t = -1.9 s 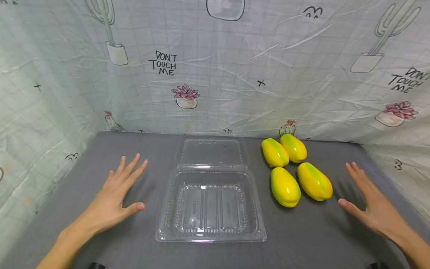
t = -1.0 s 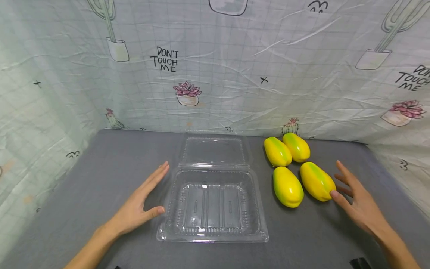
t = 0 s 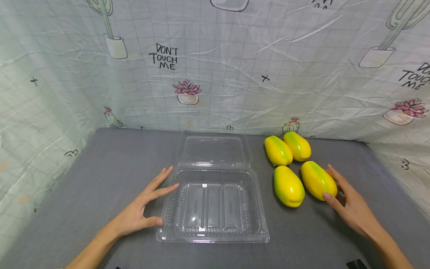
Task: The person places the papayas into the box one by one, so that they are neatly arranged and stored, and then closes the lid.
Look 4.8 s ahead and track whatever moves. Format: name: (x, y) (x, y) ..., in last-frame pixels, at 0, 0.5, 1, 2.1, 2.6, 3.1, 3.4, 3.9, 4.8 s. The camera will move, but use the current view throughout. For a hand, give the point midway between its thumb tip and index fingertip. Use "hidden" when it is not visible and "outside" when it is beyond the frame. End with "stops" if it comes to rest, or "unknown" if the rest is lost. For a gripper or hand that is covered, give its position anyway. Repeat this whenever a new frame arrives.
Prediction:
yellow-green papaya: (319, 181) (319, 181) (321, 182) (324, 174) (321, 169) (312, 163) (304, 160) (286, 159) (253, 164)
left hand: (169, 204) (170, 212) stops
right hand: (326, 181) (323, 180) (325, 181) (330, 177) (328, 173) (317, 168) (309, 165) (292, 166) (258, 171)

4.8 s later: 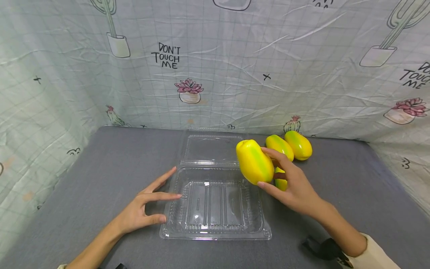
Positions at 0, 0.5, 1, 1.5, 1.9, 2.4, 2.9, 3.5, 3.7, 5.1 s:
yellow-green papaya: (255, 162) (241, 162) (224, 167) (212, 170) (204, 174) (199, 178) (198, 179) (195, 183) stops
right hand: (260, 169) (246, 169) (230, 173) (218, 175) (209, 178) (203, 182) (201, 184) stops

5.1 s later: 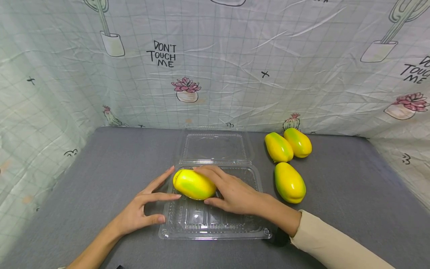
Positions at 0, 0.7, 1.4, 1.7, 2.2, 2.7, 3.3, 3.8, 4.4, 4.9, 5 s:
right hand: (198, 187) (201, 184) (216, 180) (226, 178) (247, 175) (268, 175) (293, 171) (301, 174) (299, 178) (296, 182) (296, 182)

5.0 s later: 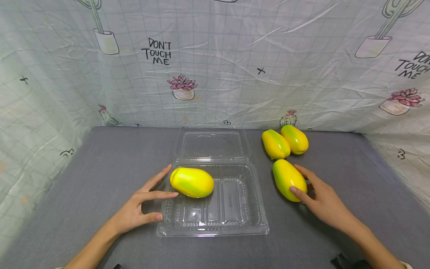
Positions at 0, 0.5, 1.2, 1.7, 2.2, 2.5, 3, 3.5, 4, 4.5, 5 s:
yellow-green papaya: (290, 180) (290, 180) (290, 169) (279, 163) (270, 158) (266, 157) (258, 157) (248, 159) (237, 166) (233, 169) (230, 173)
right hand: (293, 179) (293, 180) (295, 172) (286, 168) (277, 165) (272, 164) (265, 165) (255, 167) (244, 172) (239, 175) (235, 178)

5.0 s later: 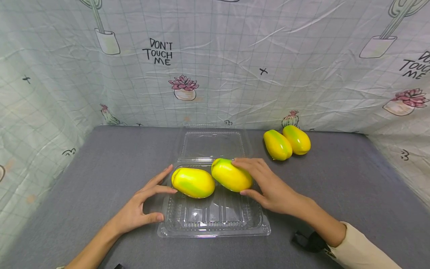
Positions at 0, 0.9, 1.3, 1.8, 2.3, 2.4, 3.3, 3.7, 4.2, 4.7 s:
right hand: (237, 179) (234, 182) (234, 184) (235, 183) (235, 181) (236, 180) (255, 161) (266, 153) (277, 145) (288, 139)

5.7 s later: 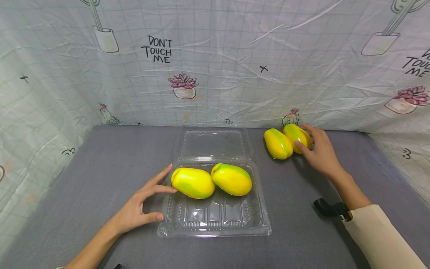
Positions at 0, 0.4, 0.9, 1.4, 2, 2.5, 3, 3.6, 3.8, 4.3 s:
yellow-green papaya: (298, 139) (297, 139) (297, 138) (299, 139) (302, 135) (300, 132) (292, 133) (274, 142) (269, 146) (257, 152)
right hand: (299, 135) (298, 133) (296, 133) (297, 135) (304, 132) (302, 131) (294, 134) (277, 146) (271, 150) (260, 157)

